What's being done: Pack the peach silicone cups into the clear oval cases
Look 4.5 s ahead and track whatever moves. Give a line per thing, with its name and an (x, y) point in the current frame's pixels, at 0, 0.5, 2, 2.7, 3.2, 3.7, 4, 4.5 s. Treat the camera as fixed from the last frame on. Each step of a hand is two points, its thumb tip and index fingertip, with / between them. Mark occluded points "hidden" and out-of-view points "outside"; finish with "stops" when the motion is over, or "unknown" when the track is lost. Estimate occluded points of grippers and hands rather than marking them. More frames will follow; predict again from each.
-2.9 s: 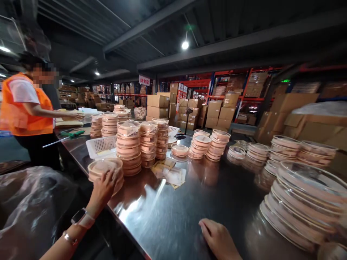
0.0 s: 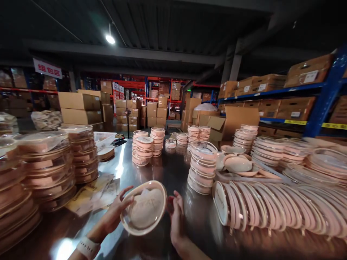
clear oval case: (144, 208) (145, 192) (147, 214) (126, 194) stops
pair of peach silicone cups: (144, 208) (148, 194) (146, 215) (173, 186) (168, 188) (159, 194) (140, 215) (134, 226)
left hand: (134, 196)/(134, 187) (141, 207)/(139, 181) (131, 189)/(137, 196) (90, 207)/(85, 195) (102, 224)/(96, 211) (120, 198)/(120, 184) (128, 214)/(134, 201) (131, 209)/(126, 221)
right hand: (173, 197)/(171, 194) (159, 199)/(164, 211) (151, 215)/(154, 216) (179, 188)/(183, 188) (174, 191)/(178, 190) (166, 195)/(167, 197) (149, 216)/(154, 201) (140, 248)/(132, 234)

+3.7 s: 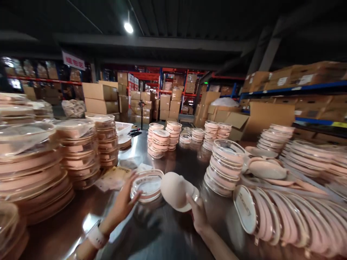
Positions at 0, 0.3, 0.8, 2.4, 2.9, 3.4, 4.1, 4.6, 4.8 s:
clear oval case: (147, 186) (147, 186) (147, 186) (147, 186) (147, 186) (146, 185) (145, 182) (138, 175) (138, 179)
pair of peach silicone cups: (178, 191) (159, 208) (154, 218) (159, 220) (230, 149) (259, 173) hidden hidden hidden
white sachet packet: hidden hidden (160, 216) (174, 180) stops
stack of filled oval cases: (159, 145) (159, 145) (159, 145) (159, 145) (159, 145) (159, 145) (159, 145) (158, 146) (157, 153)
left hand: (140, 189)/(139, 175) (148, 205)/(153, 193) (152, 201)/(146, 212) (155, 219)/(149, 232) (139, 196)/(144, 193) (139, 188)/(142, 184) (145, 195)/(147, 186) (138, 189)/(142, 179) (139, 189)/(141, 184)
right hand: (185, 193)/(185, 195) (169, 212)/(171, 196) (160, 240)/(154, 227) (180, 201)/(177, 199) (254, 150)/(249, 151) (220, 170)/(219, 169) (153, 166)/(152, 160) (157, 157)/(155, 151) (160, 169)/(158, 162)

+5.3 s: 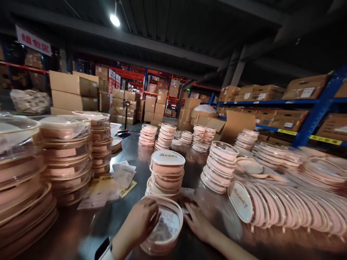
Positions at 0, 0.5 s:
clear oval case: (163, 225) (166, 219)
left hand: (159, 209)/(157, 219) (167, 235)/(173, 231)
right hand: (185, 211)/(181, 199) (169, 166)/(169, 158)

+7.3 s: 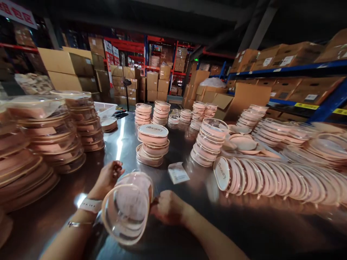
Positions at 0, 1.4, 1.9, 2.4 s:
clear oval case: (127, 207) (131, 189) (162, 198) hidden
left hand: (124, 161)/(120, 166) (128, 170)/(117, 169) unknown
right hand: (150, 209)/(153, 214) (151, 204)/(151, 192) (171, 211)/(172, 199) (205, 186)/(213, 170)

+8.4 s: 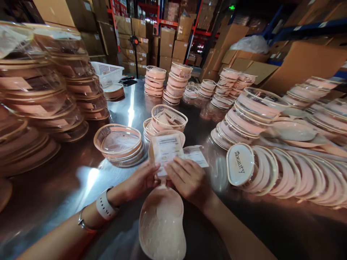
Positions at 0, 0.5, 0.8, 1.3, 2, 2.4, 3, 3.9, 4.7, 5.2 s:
clear oval case: (119, 144) (119, 144) (119, 144) (119, 144) (119, 144) (119, 144) (134, 143) (153, 167) (142, 177) (161, 152)
pair of peach silicone cups: (162, 186) (151, 181) (146, 180) (167, 145) (159, 162) (166, 158) (189, 145) (159, 169) (144, 171) (160, 149)
yellow beauty card packet: (168, 152) (156, 144) (149, 139) (144, 138) hidden hidden hidden hidden hidden hidden
left hand: (162, 161)/(166, 163) (156, 157)/(154, 156) (149, 151)/(147, 151) (157, 157)/(157, 149) (167, 179)/(156, 143) (162, 177)/(169, 153) (131, 147)/(142, 141) (131, 154)/(144, 148) (147, 173)/(155, 156) (148, 159)/(154, 139)
right hand: (168, 175)/(162, 166) (158, 194)/(152, 192) (155, 198)/(152, 199) (177, 165)/(187, 149) (167, 174)/(174, 145) (165, 179)/(170, 148) (189, 161)/(189, 139) (166, 177)/(159, 166) (165, 166)/(160, 158) (177, 158)/(171, 149)

